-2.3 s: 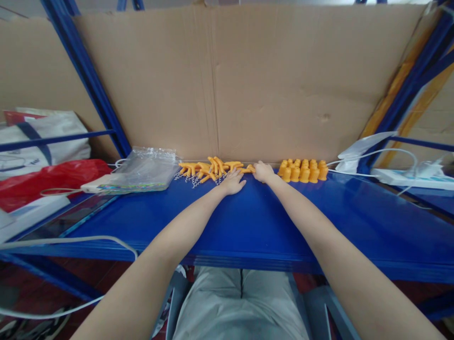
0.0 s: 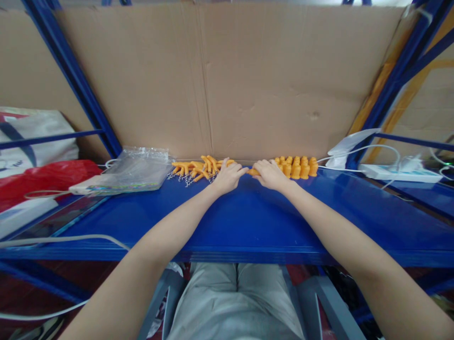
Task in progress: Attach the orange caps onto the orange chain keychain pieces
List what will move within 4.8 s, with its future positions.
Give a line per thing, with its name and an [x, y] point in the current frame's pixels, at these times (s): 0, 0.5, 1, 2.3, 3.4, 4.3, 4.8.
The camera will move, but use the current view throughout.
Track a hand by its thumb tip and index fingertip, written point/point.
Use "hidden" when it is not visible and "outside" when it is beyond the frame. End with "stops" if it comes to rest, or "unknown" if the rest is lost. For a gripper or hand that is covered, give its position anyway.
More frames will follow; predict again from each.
orange plastic cap: [255, 172] [253, 172] [254, 169] [254, 171] [316, 178] stops
left hand: [238, 173]/[248, 171] [237, 173]/[248, 170] [239, 172]/[249, 169] [237, 173]/[248, 169] [230, 175]/[236, 178] [228, 171]/[230, 171] [190, 157]/[188, 153]
right hand: [253, 174]/[252, 171] [251, 174]/[250, 172] [255, 170]/[252, 167] [252, 173]/[253, 172] [316, 171]/[320, 169] unknown

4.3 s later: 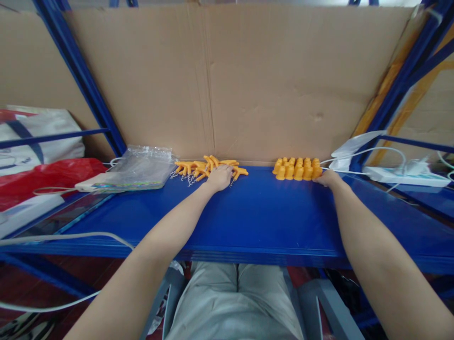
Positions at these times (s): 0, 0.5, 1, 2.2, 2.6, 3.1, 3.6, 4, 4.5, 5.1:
orange T-handle corkscrew piece: [240, 172] [240, 172] [240, 172] [240, 172] [241, 172] [243, 172] [241, 175] [237, 181] [235, 192] [236, 188]
orange plastic cap: [318, 179] [317, 178] [316, 178] [317, 178] [316, 178] [316, 177] [315, 176] [317, 176] [316, 177] [322, 158]
left hand: [231, 171]/[233, 171] [193, 157]/[191, 153] [141, 172]/[124, 171] [235, 174]/[238, 168] [235, 177]/[242, 175] [234, 176]/[242, 170] [236, 170]/[237, 161] [240, 168]/[241, 165] [244, 182]/[243, 185] [232, 190]/[230, 193]

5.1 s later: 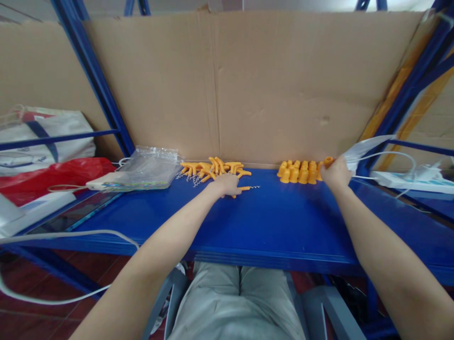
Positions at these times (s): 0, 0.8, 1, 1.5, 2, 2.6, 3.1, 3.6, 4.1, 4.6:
orange T-handle corkscrew piece: [240, 190] [248, 177] [248, 176] [245, 172] stops
orange plastic cap: [328, 161] [276, 175] [274, 173] [270, 173] stops
left hand: [237, 192]/[234, 195] [242, 179]/[242, 176] [243, 179]/[243, 174] [246, 176]/[245, 170] stops
right hand: [321, 165]/[329, 160] [277, 178]/[270, 174] [277, 175]/[270, 171] [270, 176]/[261, 169] [268, 177]/[259, 169] [269, 175]/[266, 167] [268, 175]/[268, 170] [268, 167]/[271, 178] [269, 166]/[272, 180] [268, 171]/[269, 178]

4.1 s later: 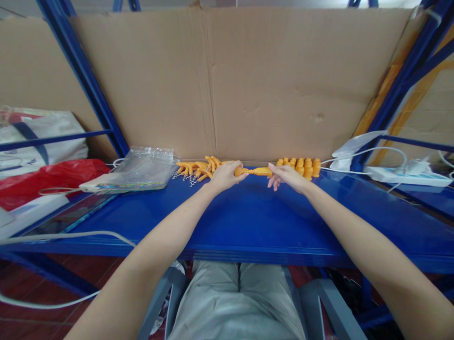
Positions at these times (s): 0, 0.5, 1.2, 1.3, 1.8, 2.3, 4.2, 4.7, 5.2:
orange T-handle corkscrew piece: [240, 171] [241, 171] [242, 171] [241, 171] [242, 171] [242, 172] [269, 145] [268, 146] [248, 166]
orange plastic cap: [262, 171] [263, 171] [263, 171] [263, 171] [263, 172] [262, 174] [274, 160] [273, 161] [265, 165]
right hand: [264, 163]/[268, 177] [264, 168]/[265, 175] [264, 165]/[265, 177] [264, 165]/[266, 178] [263, 164]/[265, 179] [263, 165]/[262, 176] [271, 150]/[271, 154] [274, 154]/[274, 156] [277, 159]/[279, 157]

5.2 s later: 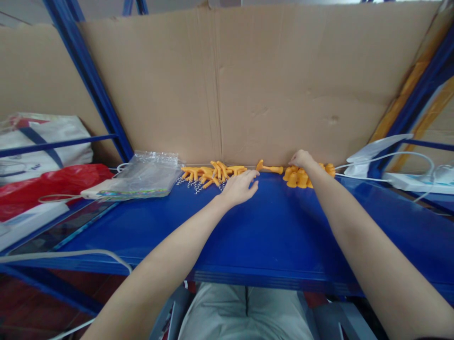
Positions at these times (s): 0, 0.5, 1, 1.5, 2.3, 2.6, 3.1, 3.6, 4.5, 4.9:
orange T-handle corkscrew piece: hidden [249, 176] [249, 176] [249, 176] [252, 182] [252, 189] [255, 190] [253, 189] [248, 182] [247, 182]
orange plastic cap: hidden hidden [280, 162] [266, 175] [272, 184] [273, 186] [279, 192] [282, 193] [271, 183] [271, 183]
left hand: [255, 182]/[259, 177] [250, 189]/[251, 183] [251, 192]/[250, 186] [249, 190]/[248, 190] [246, 189]/[256, 192] [249, 187]/[261, 187] [248, 188]/[251, 187] [246, 189]/[248, 189] [251, 184]/[249, 180] [251, 184]/[248, 180]
right hand: [288, 165]/[290, 163] [294, 170]/[292, 169] [280, 160]/[277, 157] [262, 178]/[263, 177] [267, 188]/[270, 185] [270, 190]/[273, 191] [283, 198]/[281, 193] [286, 199]/[283, 195] [274, 189]/[270, 178] [271, 174]/[272, 182]

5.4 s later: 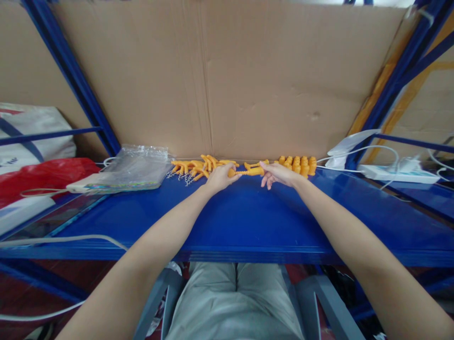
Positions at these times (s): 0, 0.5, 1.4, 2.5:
right hand: [256, 161]/[259, 175] [256, 171]/[256, 172] [257, 163]/[259, 176] [256, 167]/[257, 175]

